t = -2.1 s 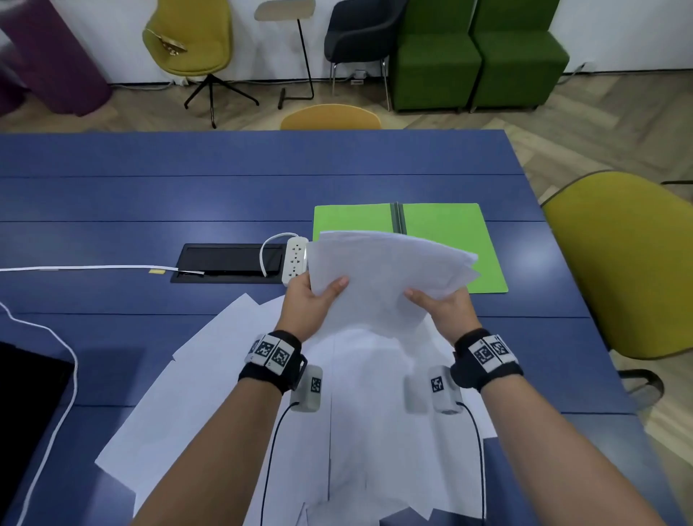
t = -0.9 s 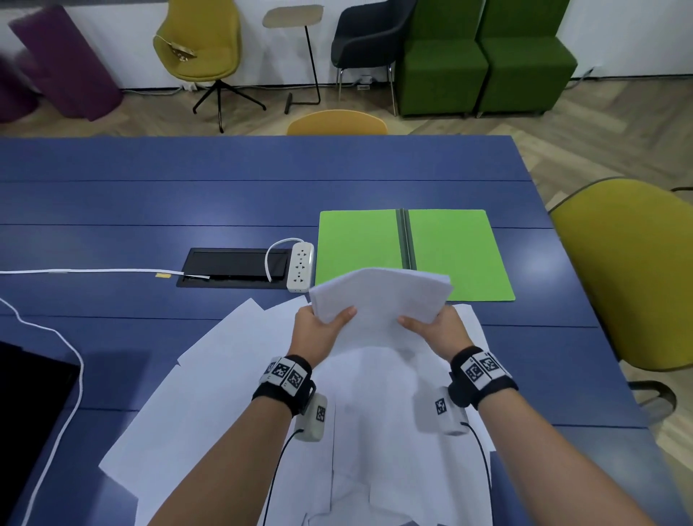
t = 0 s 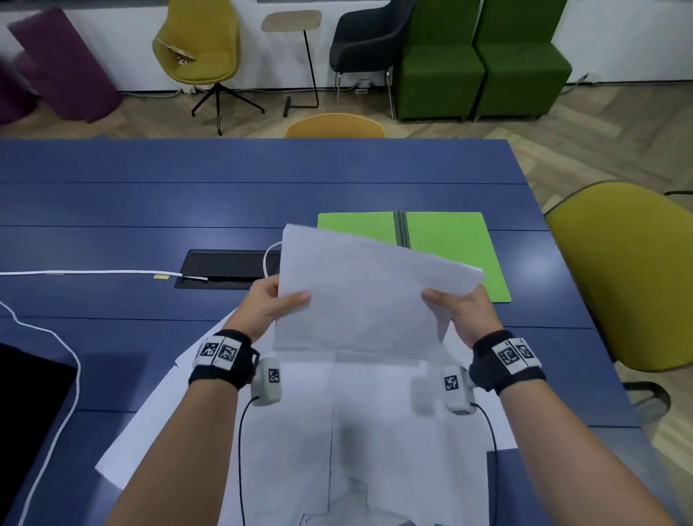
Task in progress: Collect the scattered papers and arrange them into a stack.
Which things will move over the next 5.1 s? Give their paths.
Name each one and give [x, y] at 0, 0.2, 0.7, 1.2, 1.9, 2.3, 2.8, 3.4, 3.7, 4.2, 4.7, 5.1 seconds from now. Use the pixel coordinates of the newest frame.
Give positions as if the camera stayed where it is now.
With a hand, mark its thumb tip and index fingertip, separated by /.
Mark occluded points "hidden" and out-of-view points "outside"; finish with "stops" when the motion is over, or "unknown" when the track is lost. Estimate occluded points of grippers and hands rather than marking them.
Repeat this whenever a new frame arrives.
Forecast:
stack of white paper: [370, 295] [373, 285] [370, 310] [369, 301] [371, 301] [366, 300] [373, 319] [368, 362] [359, 389] [354, 386] [374, 390] [372, 392]
bunch of loose white sheets: [455, 432] [455, 432] [455, 432] [455, 432] [455, 432] [455, 432] [455, 432] [455, 432] [446, 414] [443, 408] [450, 398] [450, 366]
left hand: [315, 293]/[312, 282] [323, 291]/[317, 283] [326, 308]/[321, 310] [321, 303]/[314, 300] [360, 304]/[341, 311] [336, 305]/[330, 302] [345, 338]/[336, 325] [343, 333]/[337, 327] [339, 358]/[331, 358] [330, 359]/[320, 363] [348, 360]/[343, 363] [349, 363]/[343, 365]
right hand: [425, 293]/[428, 277] [420, 291]/[424, 282] [414, 317]/[419, 314] [416, 308]/[422, 304] [387, 287]/[392, 291] [412, 295]/[419, 287] [390, 338]/[396, 326] [404, 340]/[414, 328] [459, 355]/[476, 348] [457, 354]/[475, 353] [451, 356]/[451, 350] [470, 319]/[471, 322]

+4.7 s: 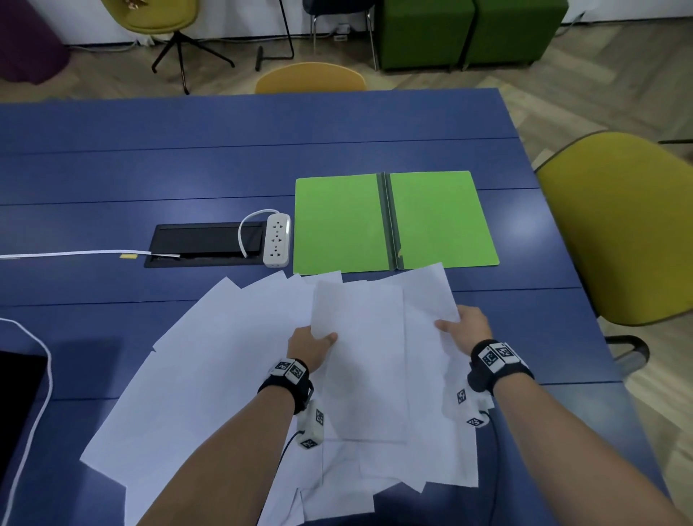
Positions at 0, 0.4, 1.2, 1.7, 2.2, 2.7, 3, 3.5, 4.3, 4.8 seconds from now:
stack of white paper: [361, 361] [359, 363] [359, 363] [321, 308] [368, 379] [361, 336] [362, 257] [368, 252] [368, 286] [366, 290]
bunch of loose white sheets: [436, 371] [435, 340] [421, 145] [381, 302] [363, 336] hidden hidden hidden hidden hidden
left hand: [333, 333]/[328, 336] [335, 336]/[328, 338] [335, 339]/[330, 337] [322, 324]/[329, 337] [343, 343]/[336, 344] [326, 310]/[324, 305] [317, 271]/[318, 265] [325, 267]/[315, 255] [329, 293]/[322, 285] [333, 281]/[321, 286]
right hand: [438, 323]/[438, 317] [457, 286]/[459, 290] [486, 139]/[497, 123] [420, 257]/[423, 249] [403, 293]/[405, 307] [396, 316]/[401, 307] [396, 279]/[407, 261] [396, 276]/[407, 279] [387, 295]/[395, 274] [388, 290]/[393, 273]

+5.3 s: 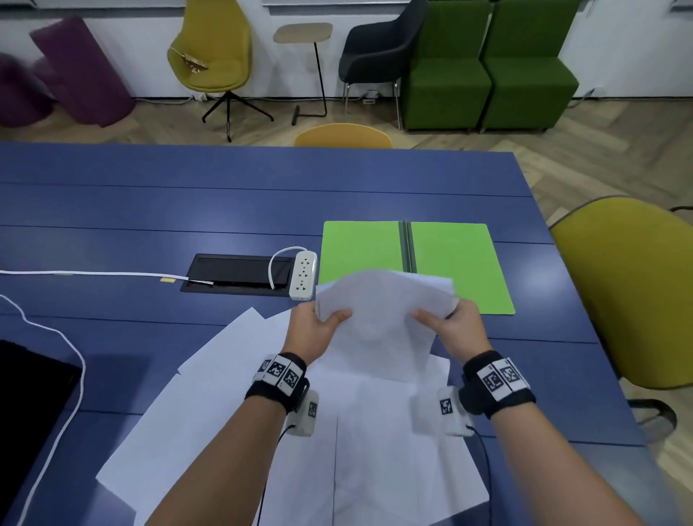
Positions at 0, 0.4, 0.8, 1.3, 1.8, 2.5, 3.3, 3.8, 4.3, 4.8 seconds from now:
stack of white paper: [382, 323] [376, 310] [385, 321] [376, 321] [376, 316] [374, 334] [386, 334] [380, 302] [380, 333] [383, 335]
left hand: [352, 310]/[340, 315] [357, 286]/[366, 290] [309, 300]/[284, 274] [329, 327]/[320, 313] [325, 317]/[314, 305] [330, 335]/[322, 323] [358, 302]/[361, 298] [344, 308]/[333, 294] [360, 339]/[350, 330] [358, 335]/[350, 323]
right hand: [415, 314]/[420, 305] [404, 299]/[400, 275] [436, 313]/[439, 308] [429, 328]/[435, 320] [423, 322]/[430, 316] [416, 339]/[420, 334] [409, 323]/[410, 320] [417, 311]/[419, 306] [396, 352]/[404, 335] [403, 341]/[410, 336]

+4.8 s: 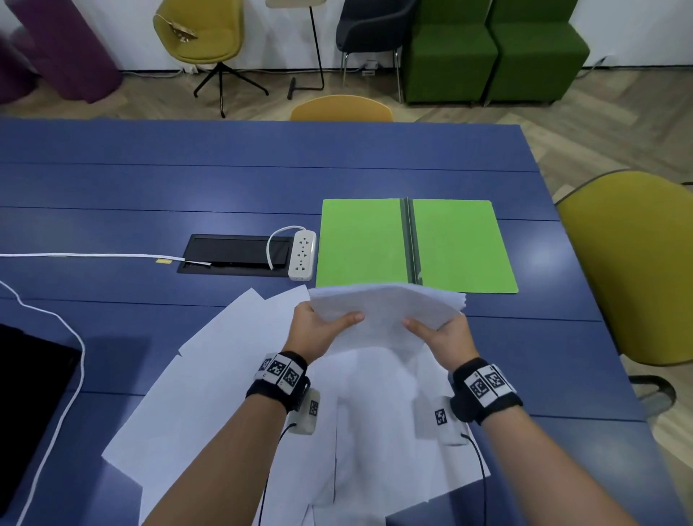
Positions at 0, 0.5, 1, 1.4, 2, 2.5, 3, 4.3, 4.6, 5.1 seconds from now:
stack of white paper: [384, 314] [382, 316] [376, 309] [365, 345] [328, 393] [335, 404] [357, 402] [357, 400] [357, 416] [359, 394]
bunch of loose white sheets: [446, 453] [446, 453] [446, 453] [446, 453] [446, 453] [402, 427] [397, 405] [398, 276] [349, 302] [333, 386]
left hand: [359, 315]/[350, 303] [358, 318]/[347, 309] [352, 317]/[343, 311] [339, 319]/[333, 313] [303, 367]/[298, 365] [312, 373]/[306, 373] [334, 371]/[327, 369] [333, 370]/[330, 368] [320, 365]/[323, 368] [337, 356]/[334, 367]
right hand: [405, 321]/[412, 316] [401, 322]/[410, 320] [399, 322]/[402, 317] [405, 322]/[411, 315] [455, 386]/[462, 379] [429, 378]/[453, 378] [418, 362]/[424, 361] [492, 235]/[496, 231] [453, 261]/[458, 254] [401, 353]/[401, 347]

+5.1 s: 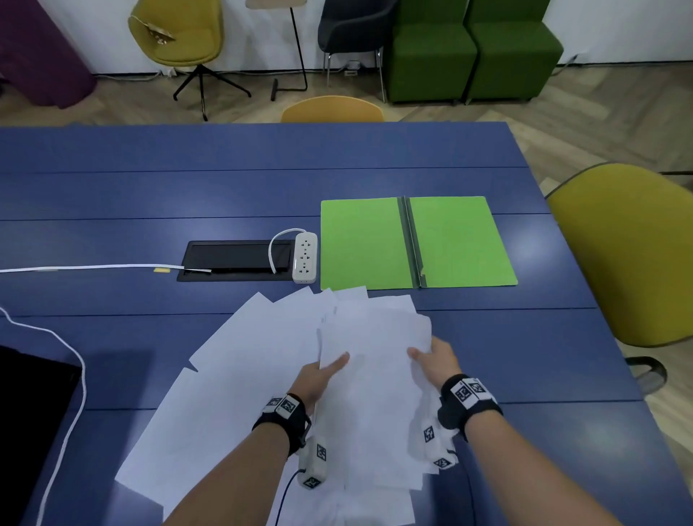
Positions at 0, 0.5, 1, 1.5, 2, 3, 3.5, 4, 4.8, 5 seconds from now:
stack of white paper: [374, 393] [378, 352] [384, 319] [381, 314] [350, 262] [370, 328] [370, 337] [368, 331] [362, 285] [373, 279]
left hand: [351, 356]/[346, 368] [348, 328]/[345, 324] [350, 313]/[344, 303] [355, 314]/[349, 299] [317, 268]/[309, 260] [328, 329]/[318, 326] [326, 336]/[318, 324] [322, 322]/[310, 316] [332, 290]/[328, 287] [340, 290]/[334, 284]
right hand: [412, 349]/[411, 343] [411, 335]/[423, 315] [406, 317]/[414, 298] [403, 320]/[411, 303] [413, 304]/[420, 302] [415, 335]/[420, 326] [415, 343]/[420, 331] [412, 338]/[417, 331] [415, 289]/[422, 279] [398, 302]/[401, 292]

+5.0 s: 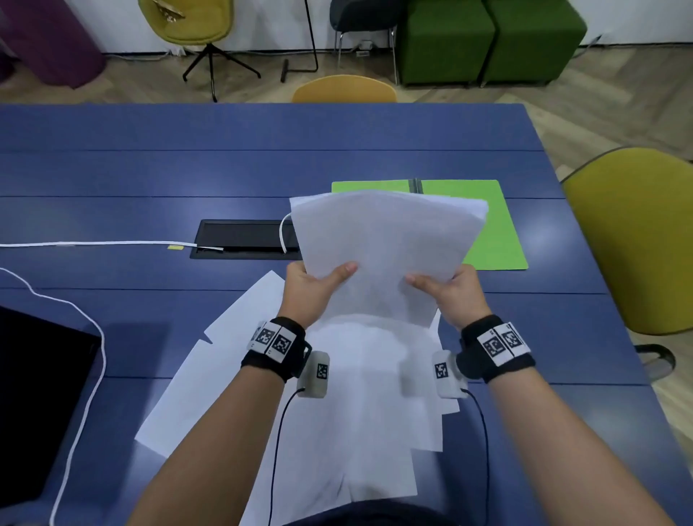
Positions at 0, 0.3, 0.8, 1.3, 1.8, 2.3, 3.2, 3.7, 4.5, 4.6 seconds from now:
stack of white paper: [384, 256] [388, 300] [388, 299] [374, 323] [374, 402] [371, 399] [331, 394] stops
fanned white sheets: [191, 398] [191, 398] [191, 398] [191, 398] [191, 398] [215, 440] [222, 431] [222, 420] [223, 400] [221, 399]
left hand: [352, 266]/[346, 260] [359, 299]/[351, 286] [361, 302]/[352, 292] [350, 298]/[345, 294] [288, 383]/[286, 377] [212, 382]/[168, 385] [228, 372]/[219, 371] [230, 347]/[207, 366] [229, 335]/[224, 346] [227, 332]/[220, 346]
right hand: [408, 279]/[412, 270] [409, 305]/[414, 291] [404, 307]/[410, 293] [405, 298]/[405, 289] [399, 370]/[402, 367] [393, 367]/[398, 365] [350, 360]/[355, 359] stops

